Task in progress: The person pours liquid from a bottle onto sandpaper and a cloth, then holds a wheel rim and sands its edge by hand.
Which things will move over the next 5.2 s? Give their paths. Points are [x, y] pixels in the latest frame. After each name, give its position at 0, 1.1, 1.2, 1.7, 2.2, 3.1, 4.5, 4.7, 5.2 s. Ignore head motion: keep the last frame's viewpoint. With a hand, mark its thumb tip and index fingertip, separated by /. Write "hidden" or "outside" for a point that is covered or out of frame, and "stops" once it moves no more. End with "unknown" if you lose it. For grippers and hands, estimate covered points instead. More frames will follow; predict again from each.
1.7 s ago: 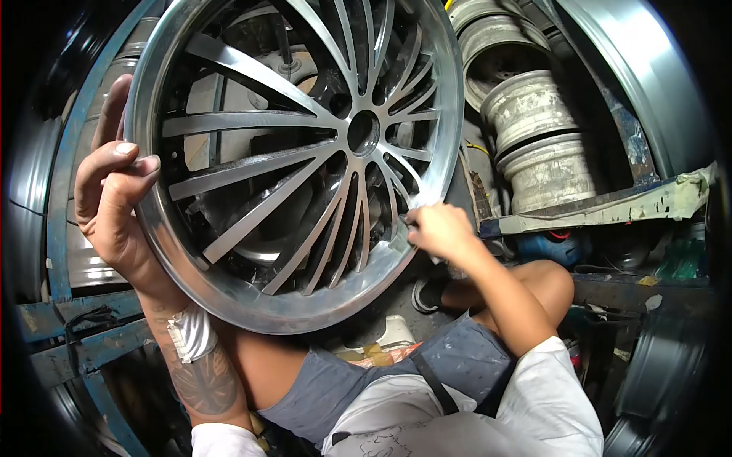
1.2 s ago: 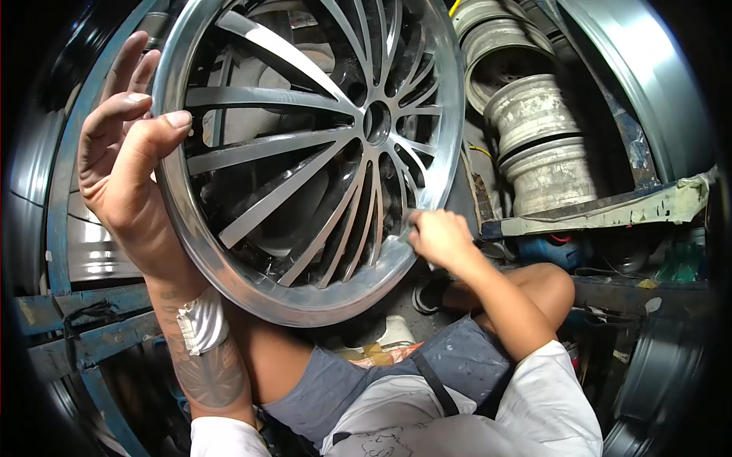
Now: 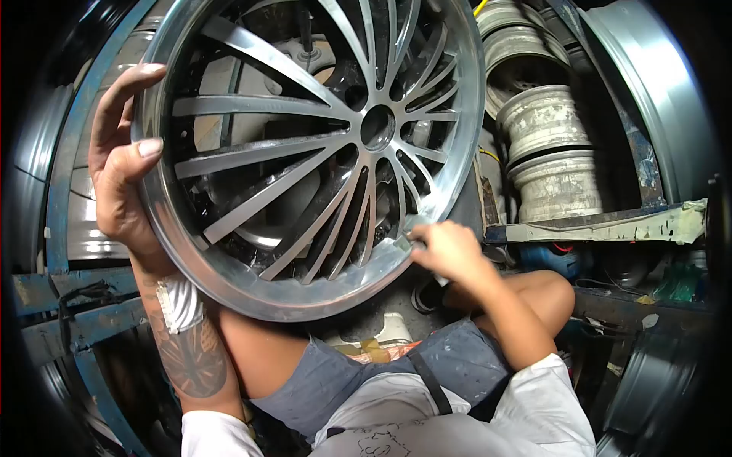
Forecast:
silver multi-spoke wheel rim: [375, 127] [317, 136] [317, 141] [295, 144] [278, 156] [262, 160] [328, 146] [315, 148] [328, 144]
green sandpaper with white cloth: [409, 238] [384, 265] [393, 249] [392, 246] [390, 250] [392, 249] [356, 271] [343, 274] [344, 274]
left hand: [135, 142]/[147, 64] [148, 133]/[136, 110] [148, 130]/[143, 111] [145, 131]/[146, 108] [151, 138]/[148, 108] [141, 184]/[175, 124] [96, 168]/[110, 133] [101, 175]/[111, 131] [105, 177]/[96, 129]
right hand: [417, 252]/[416, 237] [388, 278]/[389, 262] [397, 261]/[398, 251] [393, 259]/[399, 251] [392, 258]/[399, 251] [396, 259]/[402, 253] [358, 280]/[359, 272] [350, 286]/[350, 274] [346, 283]/[346, 271]

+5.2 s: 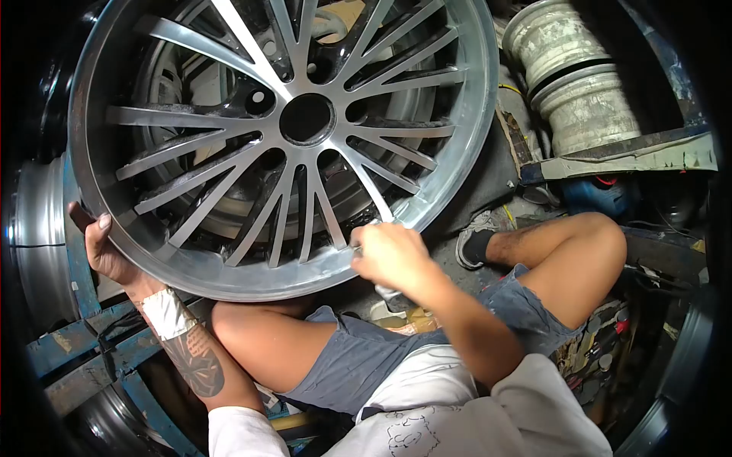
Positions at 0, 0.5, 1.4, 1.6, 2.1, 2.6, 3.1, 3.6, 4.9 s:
silver multi-spoke wheel rim: [305, 119] [316, 96] [272, 121] [238, 143] [285, 121] [286, 125] [242, 159] [244, 157] [265, 144]
green sandpaper with white cloth: [358, 250] [371, 246] [385, 230] [397, 218] [397, 220] [399, 224] [398, 226] [402, 226] [414, 237]
left hand: [103, 227]/[83, 192] [94, 204]/[87, 176] [106, 197]/[94, 169] [113, 198]/[92, 170] [109, 195]/[95, 168] [113, 196]/[96, 171] [117, 206]/[86, 174] [116, 217]/[84, 175] [107, 200]/[91, 166]
right hand: [361, 260]/[361, 246] [372, 257]/[375, 239] [381, 248]/[391, 232] [393, 229]/[399, 216] [398, 236]/[398, 220] [394, 237]/[399, 224] [393, 238]/[398, 223] [401, 243]/[402, 225] [412, 246]/[409, 226]

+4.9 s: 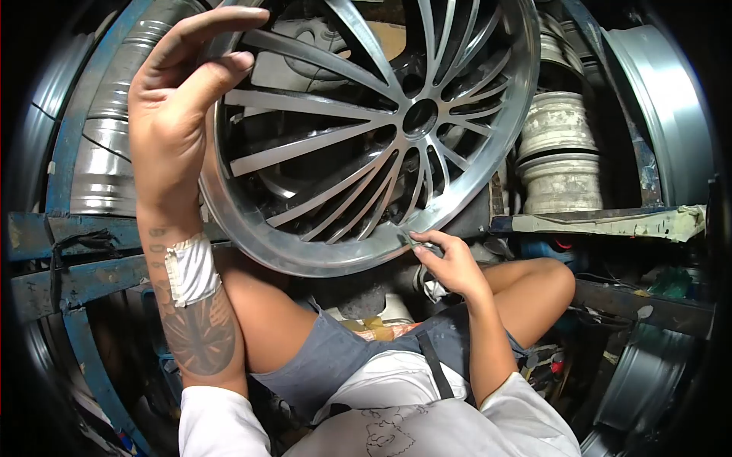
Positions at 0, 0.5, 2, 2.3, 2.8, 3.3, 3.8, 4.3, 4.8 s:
silver multi-spoke wheel rim: [419, 118] [415, 108] [421, 139] [423, 156] [423, 132] [420, 122] [430, 123] stops
green sandpaper with white cloth: [419, 243] [425, 215] [531, 223] [568, 222] [525, 205] [508, 168] [540, 147] [553, 148] [536, 120]
left hand: [238, 58]/[252, 12] [222, 42]/[233, 2] [242, 43]/outside [294, 7]/outside outside outside [528, 163]/[503, 120] [525, 187]/[508, 191] [510, 146]/[513, 178]
right hand: [417, 249]/[414, 234] [424, 226]/[425, 217] [542, 196]/[532, 161] [584, 206]/[579, 159] [531, 186]/[529, 144] [537, 131]/[514, 98] [577, 144]/[554, 98] [578, 140]/[575, 120] [512, 125]/[556, 95]

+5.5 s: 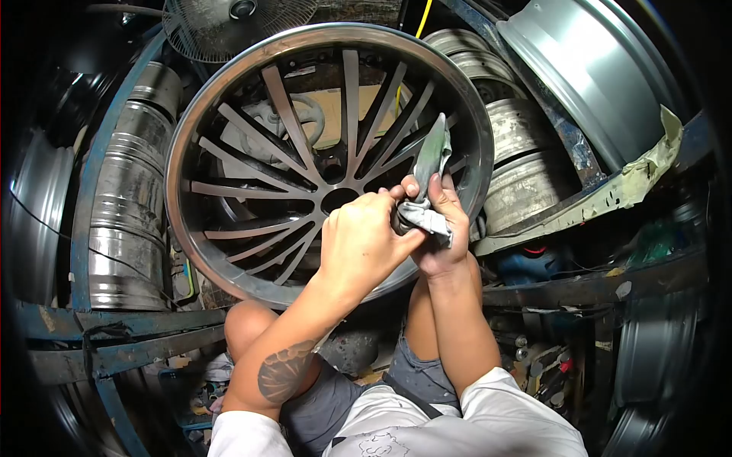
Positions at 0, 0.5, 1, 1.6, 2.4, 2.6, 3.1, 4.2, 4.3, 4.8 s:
silver multi-spoke wheel rim: [337, 198] [337, 198] [337, 198] [337, 198] [326, 191] [326, 190] [330, 181] [324, 181] [323, 181] [321, 175]
green sandpaper with white cloth: [428, 183] [429, 171] [441, 183] [414, 195] [392, 266] [380, 282] [377, 278] [366, 269] [370, 262] [371, 261]
left hand: [412, 222]/[392, 199] [421, 224]/[397, 196] [439, 240]/[421, 213] [340, 161]/[337, 168] [178, 99]/[178, 104] [161, 127]/[163, 137] [161, 151]/[171, 175] [159, 153]/[168, 152] [167, 160]/[171, 162] [159, 164]/[157, 151]
right hand: [441, 176]/[423, 160] [424, 196]/[415, 170] [460, 168]/[432, 180] [428, 187]/[414, 176] [397, 267]/[371, 250] [385, 290]/[379, 276] [384, 282]/[378, 268] [374, 276]/[376, 270] [375, 271]/[376, 261] [380, 268]/[380, 263]

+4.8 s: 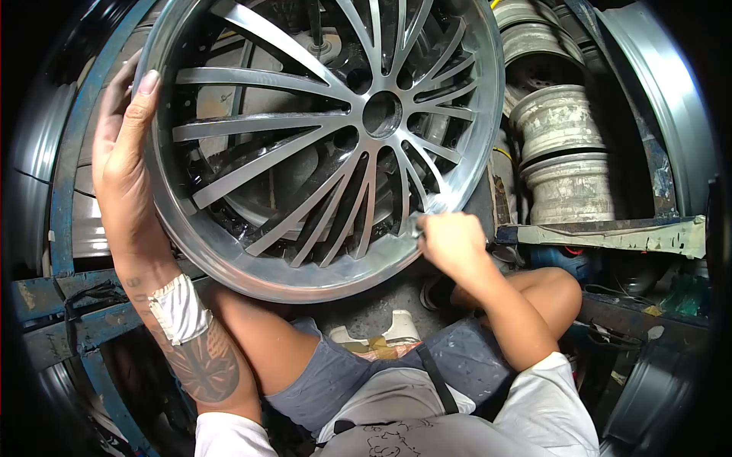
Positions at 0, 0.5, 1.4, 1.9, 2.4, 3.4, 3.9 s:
silver multi-spoke wheel rim: [380, 114] [381, 119] [379, 124] [369, 127] [377, 130] [299, 167] [289, 175]
green sandpaper with white cloth: [417, 228] [415, 242] [397, 259] [396, 258] [403, 252] stops
left hand: [148, 75]/[152, 60] [154, 88]/[147, 37] [163, 108]/[158, 56] [150, 120]/[153, 65] [155, 120]/[158, 89] [165, 135]/[137, 49] [164, 145]/[127, 65]
right hand: [427, 239]/[427, 232] [424, 256]/[425, 242] [411, 269]/[410, 257] [405, 270]/[404, 257] [415, 258]/[409, 244] [415, 262]/[415, 256] [412, 267]/[413, 260]

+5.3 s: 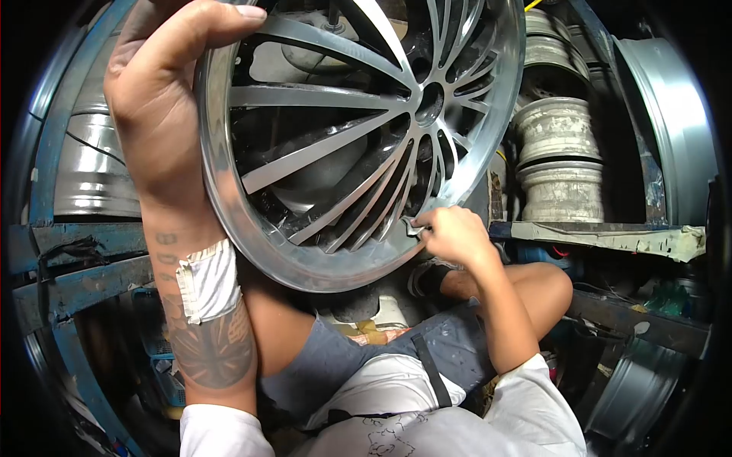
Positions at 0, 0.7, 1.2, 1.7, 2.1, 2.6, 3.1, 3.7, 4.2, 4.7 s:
silver multi-spoke wheel rim: [429, 104] [440, 103] [443, 106] [453, 117] [443, 110] [453, 115] [455, 116] [449, 111] [440, 105] [442, 101]
green sandpaper with white cloth: [414, 227] [418, 225] [419, 229] [426, 234] [413, 247] [424, 227] [430, 216] [417, 220] [423, 221] [427, 220]
left hand: [204, 16]/[244, 1] [192, 31]/[216, 19] [220, 7]/outside [253, 16]/outside [216, 10]/outside [254, 4]/outside [233, 7]/outside outside outside outside
right hand: [426, 234]/[418, 227] [424, 239]/[413, 230] [433, 239]/[421, 229] [435, 241]/[427, 233] [426, 258]/[418, 245] [433, 238]/[432, 233] [439, 225]/[436, 217] [432, 232]/[427, 227] [432, 235]/[429, 227] [437, 229]/[434, 223]

